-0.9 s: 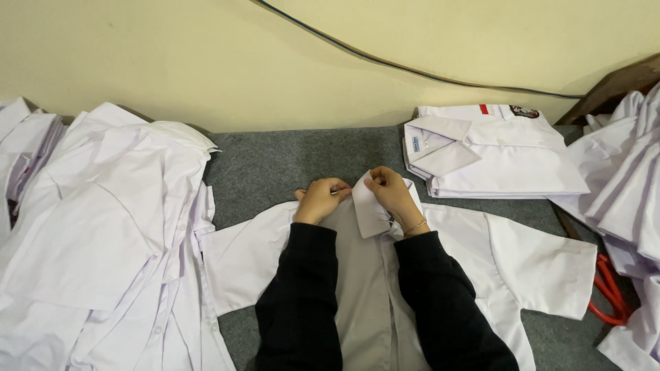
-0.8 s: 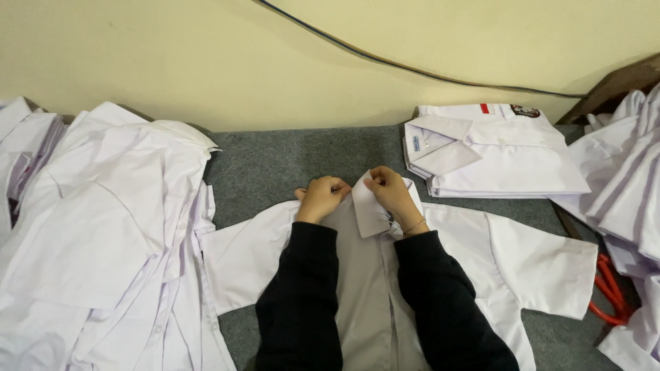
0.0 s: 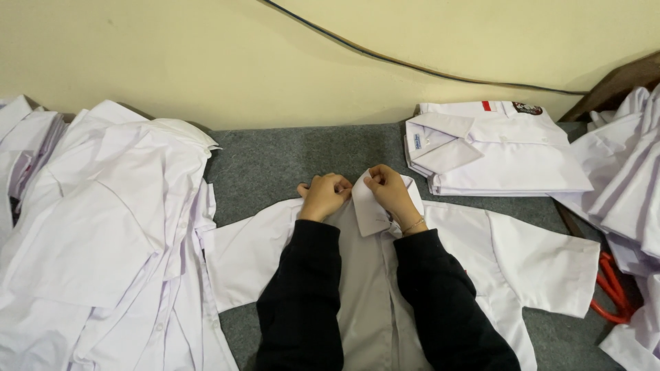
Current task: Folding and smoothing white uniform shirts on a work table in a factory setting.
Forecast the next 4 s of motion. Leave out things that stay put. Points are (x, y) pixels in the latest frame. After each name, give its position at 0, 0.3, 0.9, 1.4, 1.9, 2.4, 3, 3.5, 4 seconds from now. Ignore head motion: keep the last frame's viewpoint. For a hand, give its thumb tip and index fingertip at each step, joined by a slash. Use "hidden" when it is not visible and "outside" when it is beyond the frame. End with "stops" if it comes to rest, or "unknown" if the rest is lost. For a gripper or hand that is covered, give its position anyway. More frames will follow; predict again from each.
white short-sleeved uniform shirt: (372, 282) (372, 282) (371, 283) (381, 281) (383, 285) (386, 274) (387, 280) stops
left hand: (353, 190)/(352, 187) (352, 186)/(350, 186) (346, 183)/(344, 185) (370, 186)/(370, 175) (365, 177)/(358, 178) (364, 171)/(354, 164) (384, 227)/(374, 198) (379, 205)/(370, 185) (380, 205)/(366, 180)
right hand: (366, 179)/(368, 174) (365, 179)/(368, 175) (364, 178)/(368, 175) (409, 182)/(411, 171) (408, 186)/(409, 182) (401, 171)/(409, 163) (385, 217)/(394, 192) (383, 202)/(392, 189) (386, 206)/(393, 184)

